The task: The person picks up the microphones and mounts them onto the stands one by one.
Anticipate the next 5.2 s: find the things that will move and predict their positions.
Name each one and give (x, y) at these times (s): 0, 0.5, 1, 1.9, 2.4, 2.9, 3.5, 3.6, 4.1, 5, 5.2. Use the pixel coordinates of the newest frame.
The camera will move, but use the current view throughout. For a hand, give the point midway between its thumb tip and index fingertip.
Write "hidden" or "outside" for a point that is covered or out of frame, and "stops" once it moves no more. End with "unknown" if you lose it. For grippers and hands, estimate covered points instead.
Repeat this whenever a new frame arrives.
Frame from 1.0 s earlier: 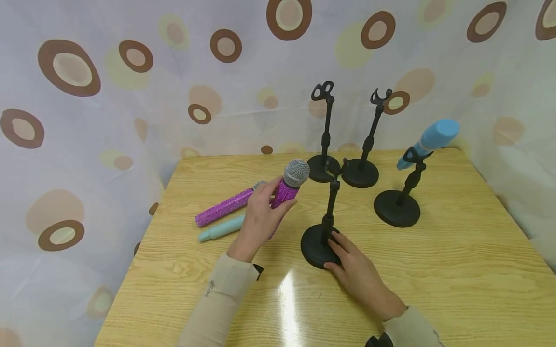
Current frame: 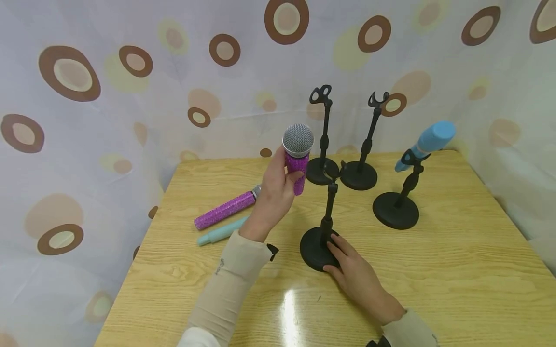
purple glitter microphone: (297, 162) (314, 140) (337, 142) (338, 152) (339, 151) (340, 150) (336, 155) (336, 155) (333, 160) stops
left hand: (304, 156) (320, 135) (343, 143) (337, 159) (340, 159) (337, 158) (341, 160) (342, 162) (341, 166) stops
right hand: (330, 252) (330, 252) (330, 252) (329, 252) (333, 230) (340, 162) (338, 165) (338, 164) (339, 168) (339, 180) (330, 201)

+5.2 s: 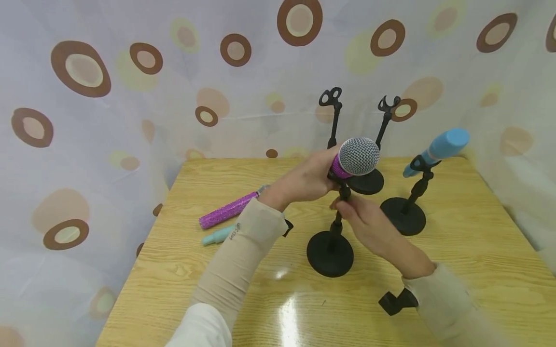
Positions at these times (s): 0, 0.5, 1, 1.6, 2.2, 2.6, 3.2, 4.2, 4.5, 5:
left hand: (352, 173) (348, 176) (337, 174) (346, 216) (349, 227) stops
right hand: (340, 205) (333, 247) stops

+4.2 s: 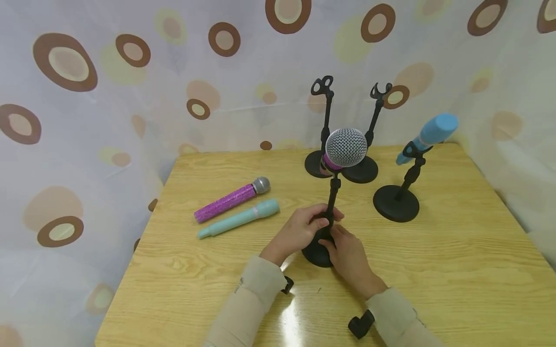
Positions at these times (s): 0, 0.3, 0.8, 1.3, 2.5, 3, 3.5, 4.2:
purple glitter microphone: (335, 158) (335, 158) (335, 158) (335, 158) (332, 181) (331, 187) (332, 188) (332, 195)
black microphone stand: (328, 217) (328, 217) (329, 217) (328, 217) (326, 222) (326, 225) (325, 225) (326, 230)

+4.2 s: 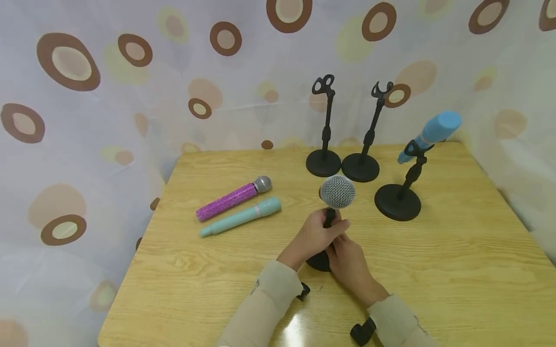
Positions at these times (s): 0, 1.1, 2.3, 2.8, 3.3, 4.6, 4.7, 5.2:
purple glitter microphone: (333, 194) (333, 194) (333, 194) (333, 194) (333, 194) (314, 158) (312, 155) (299, 137)
black microphone stand: (328, 228) (328, 229) (327, 228) (328, 229) (327, 230) (314, 189) (312, 186) (301, 168)
left hand: (346, 224) (345, 220) (347, 223) (334, 227) (327, 250) (314, 213) (313, 210) (305, 196)
right hand: (331, 236) (331, 237) (331, 237) (328, 237) (332, 250) (320, 218) (319, 215) (311, 199)

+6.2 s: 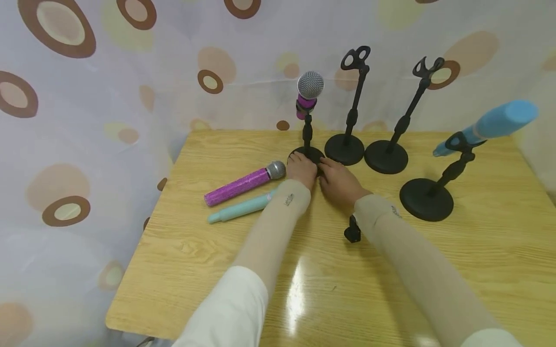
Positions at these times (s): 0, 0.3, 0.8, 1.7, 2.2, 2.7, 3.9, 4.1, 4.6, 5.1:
black microphone stand: (352, 116) (352, 116) (352, 116) (352, 117) (352, 129) (353, 148) (350, 199) (350, 209) (348, 211) (347, 217)
left hand: (312, 166) (309, 164) (347, 166) (350, 164) (350, 172) (350, 186) (343, 225) (340, 232) (339, 236) (336, 240)
right hand: (325, 170) (344, 165) (353, 166) (351, 166) (351, 176) (353, 192) (346, 239) (345, 248) (347, 225) (344, 232)

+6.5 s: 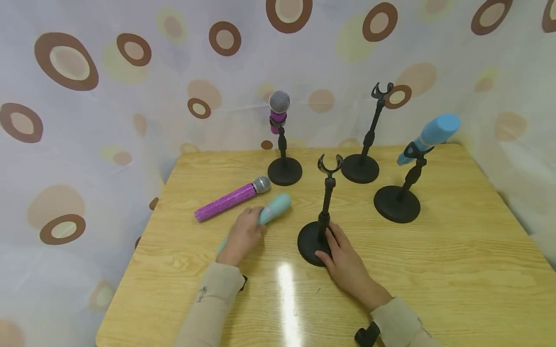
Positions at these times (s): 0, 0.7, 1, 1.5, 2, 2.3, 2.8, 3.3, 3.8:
mint green microphone: (256, 222) (297, 174) (306, 149) (324, 133) (331, 140) (333, 144) (333, 156) stops
left hand: (271, 215) (301, 176) (309, 152) (326, 131) (351, 154) (352, 155) (352, 162) (351, 161) (331, 164)

